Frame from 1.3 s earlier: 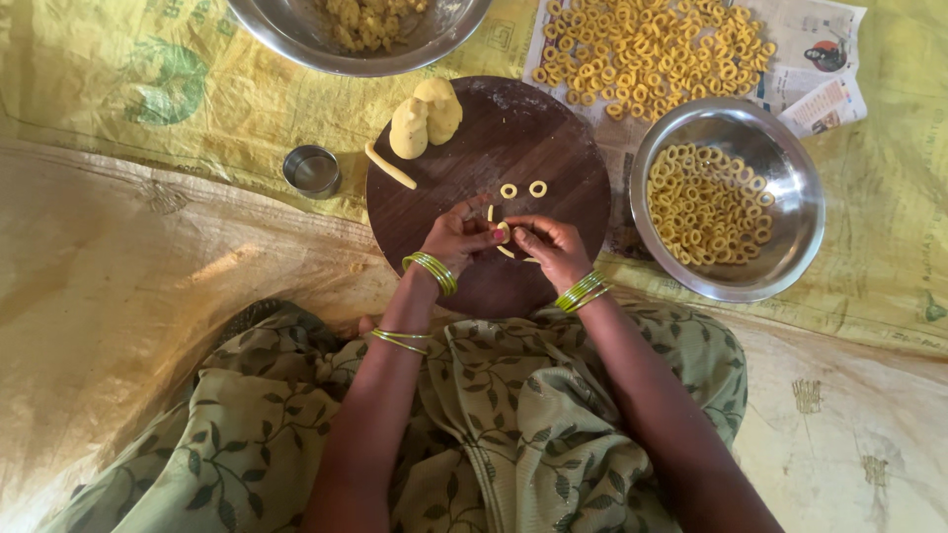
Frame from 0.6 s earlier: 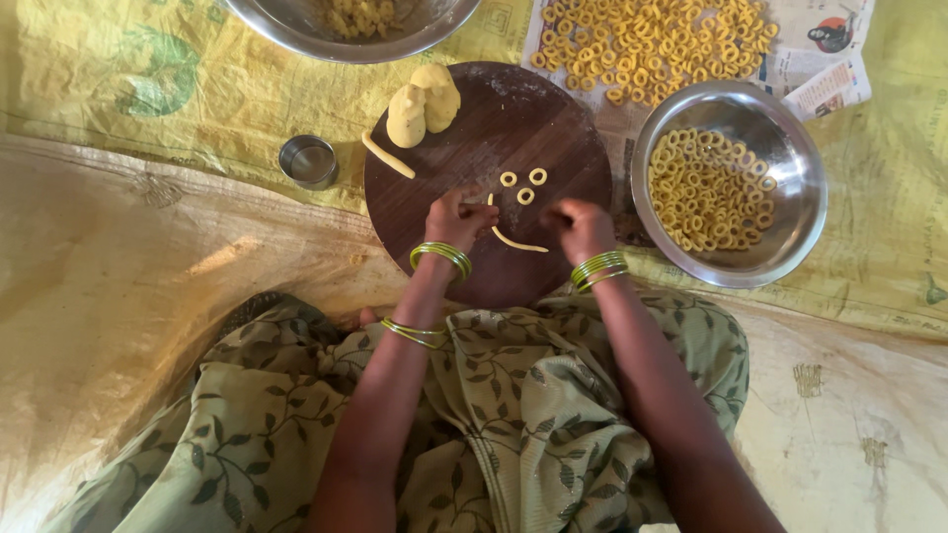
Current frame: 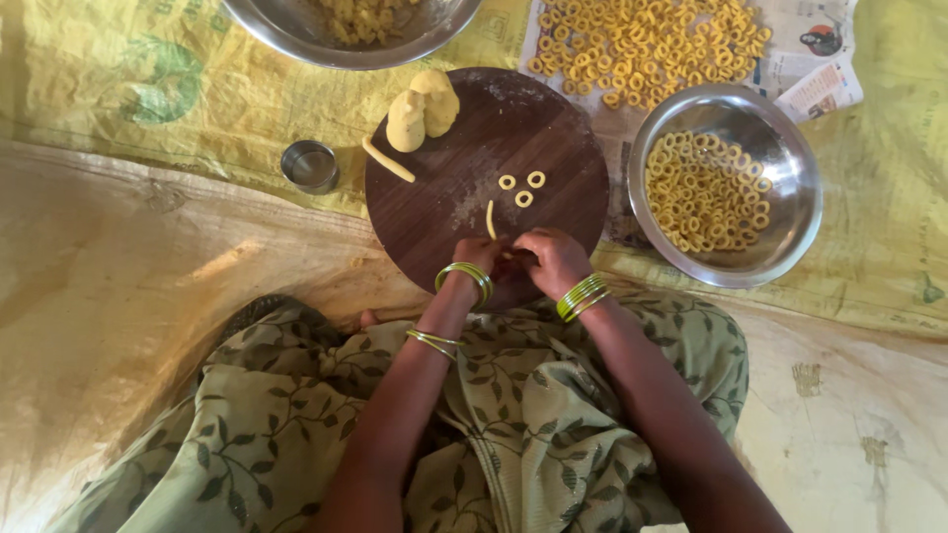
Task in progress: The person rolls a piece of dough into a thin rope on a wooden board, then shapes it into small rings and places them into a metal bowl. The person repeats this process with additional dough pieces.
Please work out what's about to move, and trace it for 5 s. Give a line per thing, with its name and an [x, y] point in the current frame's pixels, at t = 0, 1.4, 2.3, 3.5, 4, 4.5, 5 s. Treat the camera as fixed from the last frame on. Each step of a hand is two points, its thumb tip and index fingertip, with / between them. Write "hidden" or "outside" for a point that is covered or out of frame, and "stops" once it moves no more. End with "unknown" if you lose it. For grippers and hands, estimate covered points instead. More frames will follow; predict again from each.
thin dough strand: [492, 227] [507, 208] [514, 216] [509, 227] [520, 219] [517, 203] [517, 203]
left hand: [504, 236]/[511, 246] [498, 201]/[504, 192] [507, 208]/[509, 192] [494, 231]/[479, 150] [489, 215]/[449, 156] [505, 217]/[477, 183] [505, 224]/[480, 186]
right hand: [528, 260]/[520, 246] [541, 213]/[538, 199] [530, 218]/[522, 211] [507, 235]/[503, 216] [534, 226]/[525, 208] [524, 220]/[521, 207] [521, 224]/[517, 213]

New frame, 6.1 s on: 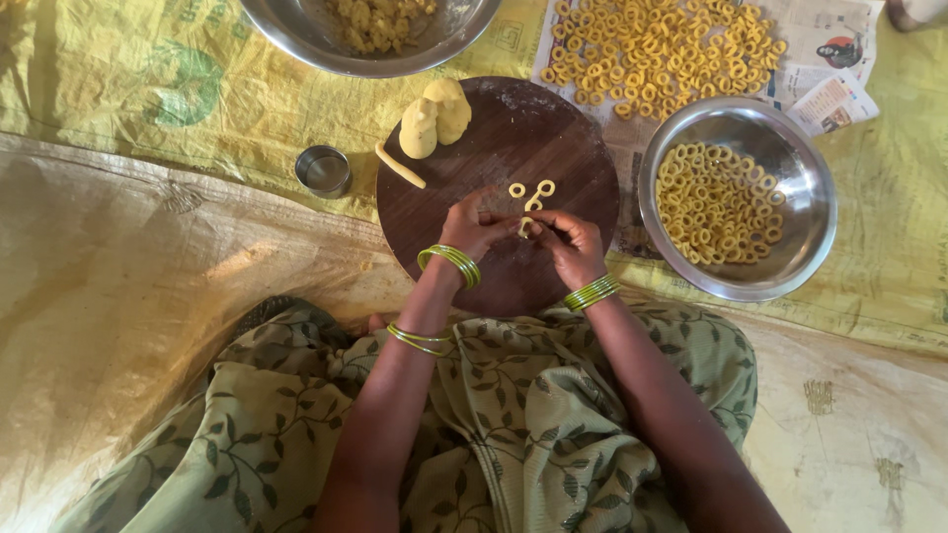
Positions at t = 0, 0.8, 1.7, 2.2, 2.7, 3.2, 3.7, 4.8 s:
thin dough strand: [529, 206] [529, 206] [529, 206] [529, 206] [529, 206] [529, 206] [529, 206] [529, 225]
small dough ring: [526, 227] [523, 229] [510, 220] [523, 226] [521, 229] [520, 232] [488, 242] [481, 238]
left hand: [515, 223]/[494, 188] [518, 229]/[493, 181] [506, 216]/[481, 175] [518, 227]/[490, 179] [519, 227]/[489, 182] [513, 224]/[488, 183] [486, 217]/[480, 204] [519, 234]/[524, 239]
right hand: [533, 227]/[529, 218] [535, 227]/[529, 219] [542, 222]/[535, 213] [535, 228]/[529, 214] [535, 229]/[529, 219] [533, 228]/[527, 219] [548, 216]/[542, 208] [546, 220]/[548, 203]

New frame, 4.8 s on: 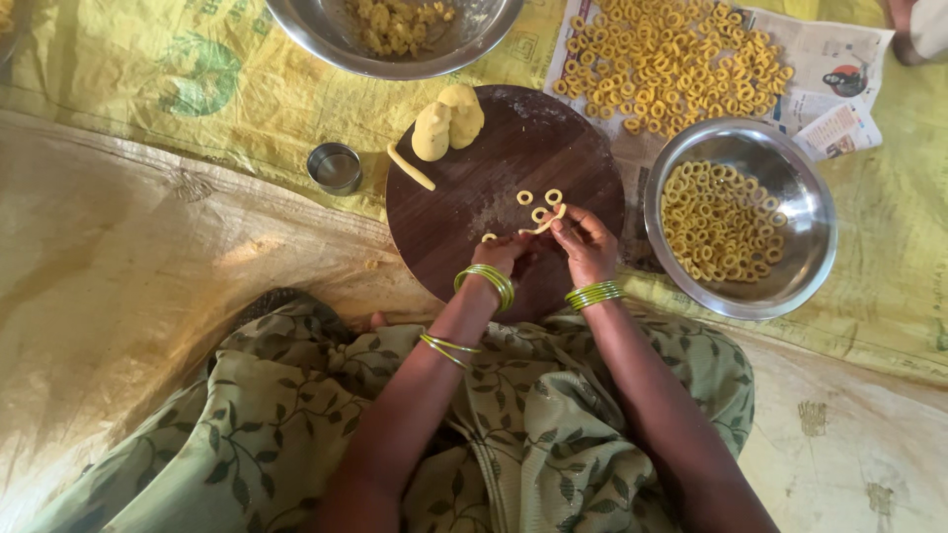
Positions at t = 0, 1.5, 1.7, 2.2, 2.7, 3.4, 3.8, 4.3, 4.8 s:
thin dough strand: [545, 225] [537, 228] [538, 228] [563, 220] [584, 213] [531, 237] [540, 240] [531, 228] [532, 225]
left hand: [527, 237]/[531, 242] [528, 215]/[528, 200] [528, 220]/[526, 189] [536, 231]/[520, 221] [560, 206]/[551, 181] [523, 238]/[512, 178] [527, 258]/[517, 182] [518, 244]/[499, 199] [518, 245]/[502, 203]
right hand: [556, 223]/[559, 207] [546, 229]/[542, 217] [546, 229]/[543, 218] [547, 243]/[547, 236] [574, 206]/[567, 197] [563, 222]/[559, 205] [544, 254]/[531, 237] [562, 248]/[551, 231] [558, 239]/[549, 224]

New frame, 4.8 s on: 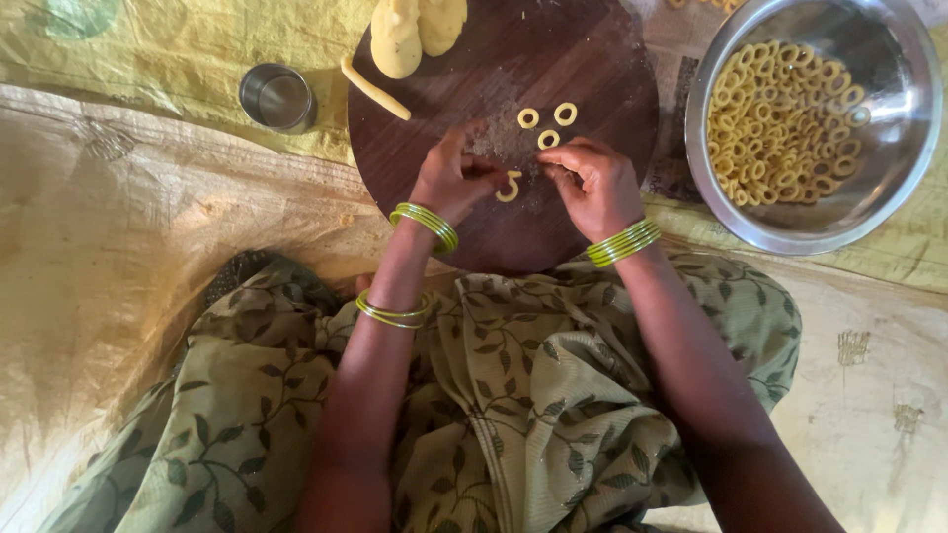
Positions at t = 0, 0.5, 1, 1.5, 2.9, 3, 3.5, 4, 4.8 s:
thin dough strand: [508, 188] [510, 185] [519, 176] [519, 181] [495, 202] [490, 206] [486, 197] [484, 200] [500, 192]
left hand: [504, 182]/[481, 124] [503, 176]/[480, 123] [504, 163]/[482, 122] [510, 175]/[491, 132] [483, 210]/[535, 126] [484, 210]/[533, 125] [477, 204]/[523, 112] [471, 206]/[522, 110] [486, 200]/[508, 98]
right hand: [553, 172]/[541, 155] [567, 176]/[540, 137] [535, 171]/[528, 157] [537, 175]/[524, 159] [558, 147]/[551, 137] stops

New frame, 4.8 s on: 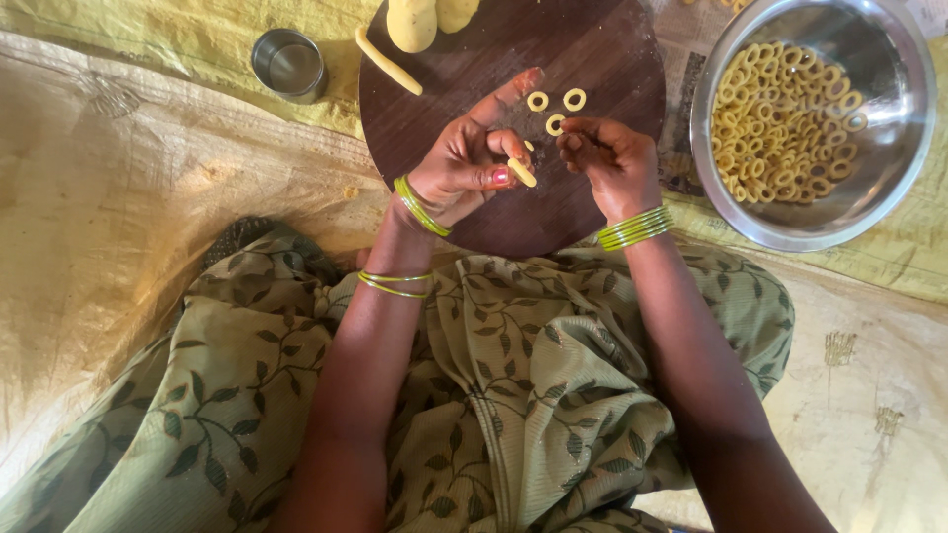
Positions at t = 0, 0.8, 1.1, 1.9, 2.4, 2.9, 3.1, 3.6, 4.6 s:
thin dough strand: [521, 172] [510, 169] [510, 170] [512, 176] [508, 161] [523, 153] [527, 150] [537, 157] [517, 145]
left hand: [508, 178]/[535, 78] [507, 170]/[520, 72] [508, 171]/[522, 71] [508, 178]/[522, 70] [507, 161]/[511, 73] [519, 156]/[506, 84] [522, 152]/[491, 101] [524, 157]/[492, 101] [518, 148]/[497, 105]
right hand: [572, 138]/[566, 127] [573, 138]/[567, 125] [570, 138]/[565, 126] [569, 140]/[564, 126] [566, 139]/[561, 126] [569, 138]/[564, 124] [556, 149]/[549, 132] [545, 151]/[537, 139] [652, 99]/[646, 94]

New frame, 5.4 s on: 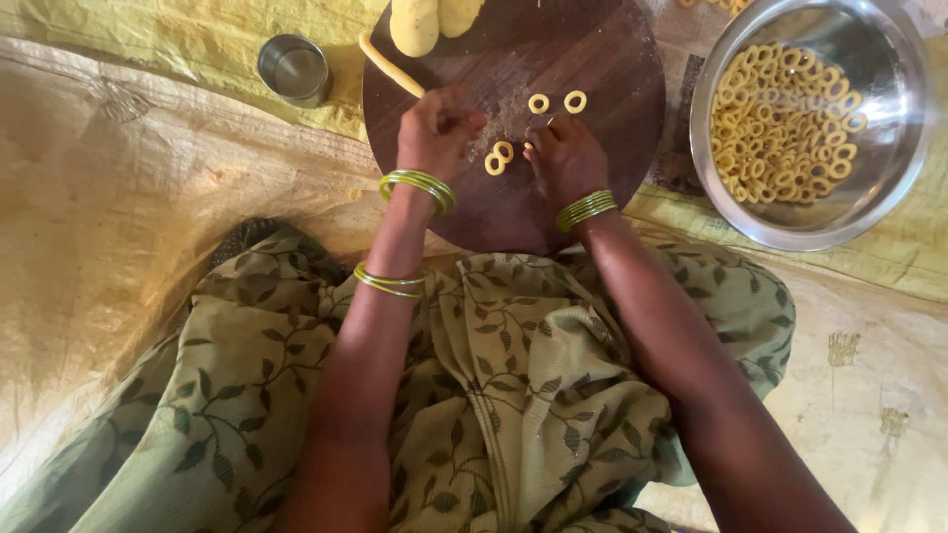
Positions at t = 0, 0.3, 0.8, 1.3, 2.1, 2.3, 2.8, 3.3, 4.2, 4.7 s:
thin dough strand: [504, 151] [504, 151] [504, 151] [504, 151] [504, 151] [504, 151] [504, 151] [516, 149] [596, 62] [597, 27]
left hand: [477, 120]/[464, 92] [514, 138]/[518, 142] [502, 124]/[500, 112] outside [480, 81]/[409, 8] outside/[416, 13] [481, 171]/[500, 145] [508, 157]/[511, 146] [483, 165]/[478, 132] [477, 167]/[469, 131]
right hand: [528, 150]/[533, 138] [531, 145]/[535, 134] [542, 149]/[546, 131] [582, 139]/[587, 124] [656, 108]/[657, 96] [671, 118]/[675, 106] [594, 154]/[596, 141] [573, 155]/[573, 140] [600, 72]/[607, 60] [603, 103]/[603, 91]

